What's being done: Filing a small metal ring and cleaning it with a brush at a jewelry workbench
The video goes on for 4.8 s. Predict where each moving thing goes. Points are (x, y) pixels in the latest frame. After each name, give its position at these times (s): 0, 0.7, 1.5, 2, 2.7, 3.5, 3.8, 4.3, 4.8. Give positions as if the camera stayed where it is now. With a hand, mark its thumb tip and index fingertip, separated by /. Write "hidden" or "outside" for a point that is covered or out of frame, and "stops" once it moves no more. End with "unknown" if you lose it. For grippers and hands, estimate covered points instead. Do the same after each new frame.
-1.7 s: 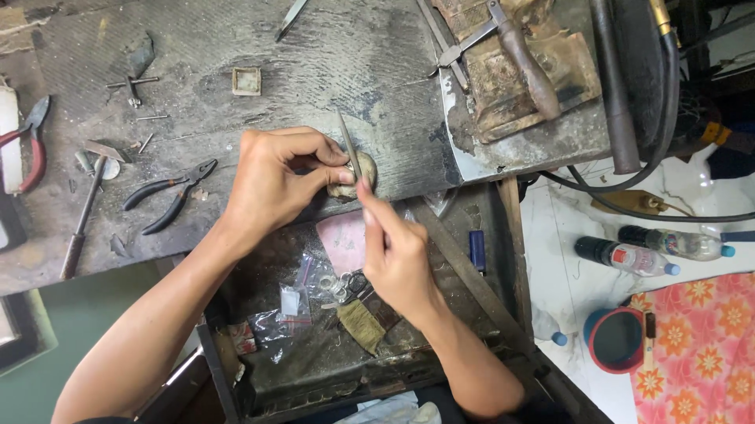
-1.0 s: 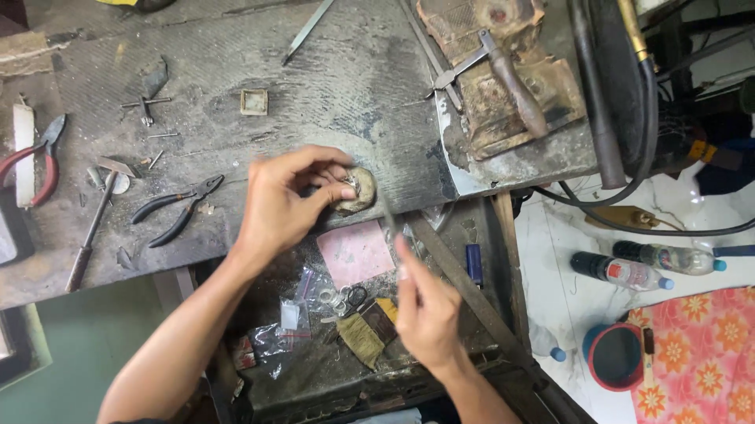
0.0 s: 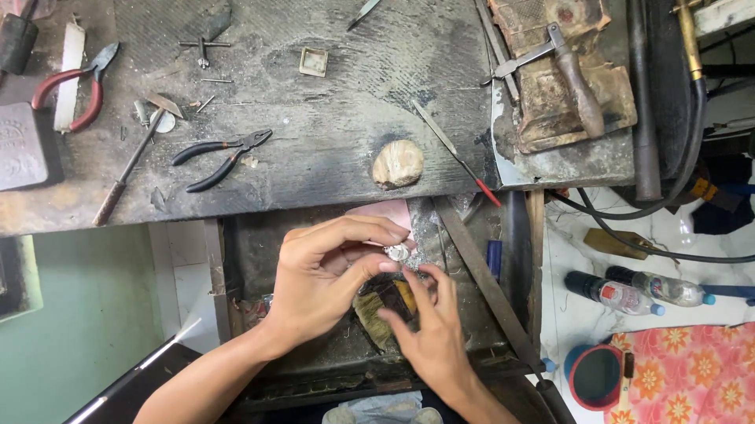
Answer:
small silver ring: (398, 252) (394, 274) (381, 259) (377, 259) (377, 257) (370, 262) (375, 272) (380, 271) (373, 241)
red-handled needle file: (455, 153) (455, 153) (455, 153) (455, 153) (455, 153) (455, 153) (455, 153) (455, 153) (470, 170)
yellow-handled brush: (383, 309) (388, 321) (471, 266) (502, 251) (439, 272) (397, 304) stops
left hand: (398, 257)/(395, 246) (398, 282)/(401, 261) (394, 274)/(390, 246) (392, 284)/(385, 246) (389, 271)/(385, 240) (379, 275)/(375, 252) (379, 283)/(372, 265) (378, 280)/(383, 262) (375, 255)/(380, 234)
right hand: (378, 313)/(402, 271) (372, 332)/(397, 302) (474, 281)/(513, 265) (503, 261)/(550, 249) (449, 274)/(460, 248) (401, 291)/(403, 267) (465, 225)/(471, 246) (472, 164)/(475, 148) (487, 190)/(477, 179)

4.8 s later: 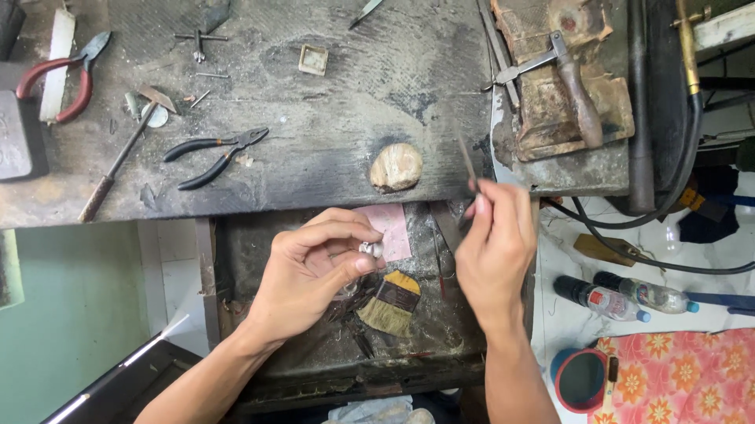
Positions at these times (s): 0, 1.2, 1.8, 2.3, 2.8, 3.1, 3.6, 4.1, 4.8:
small silver ring: (370, 250) (404, 168) stops
red-handled needle file: (472, 179) (413, 199) (411, 198) (409, 168) (407, 164) (408, 162) (407, 160) (414, 195) (410, 151)
left hand: (373, 264)/(378, 242) (410, 175)/(404, 164) stops
right hand: (488, 199)/(477, 188) (415, 248)/(416, 224) (407, 245)/(414, 223) (406, 215)/(412, 191) (412, 211)/(404, 191) (411, 211)/(406, 187) (410, 207)/(402, 186) (416, 238)/(409, 215) (415, 200)/(409, 178)

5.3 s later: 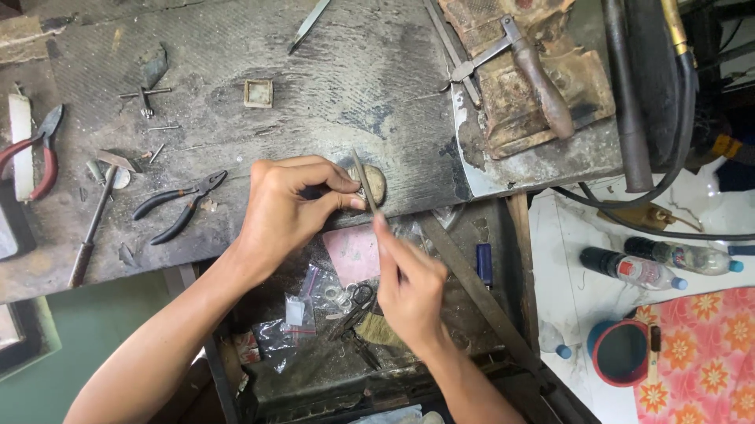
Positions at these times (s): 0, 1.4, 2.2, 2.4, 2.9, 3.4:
red-handled needle file: (372, 203) (383, 235) (383, 233) (358, 180) (371, 201) (384, 235)
right hand: (374, 244)/(375, 221) (393, 269)/(379, 252) (390, 263)/(378, 246) (378, 224)/(361, 208) (385, 243)/(370, 224) (392, 276)/(378, 256)

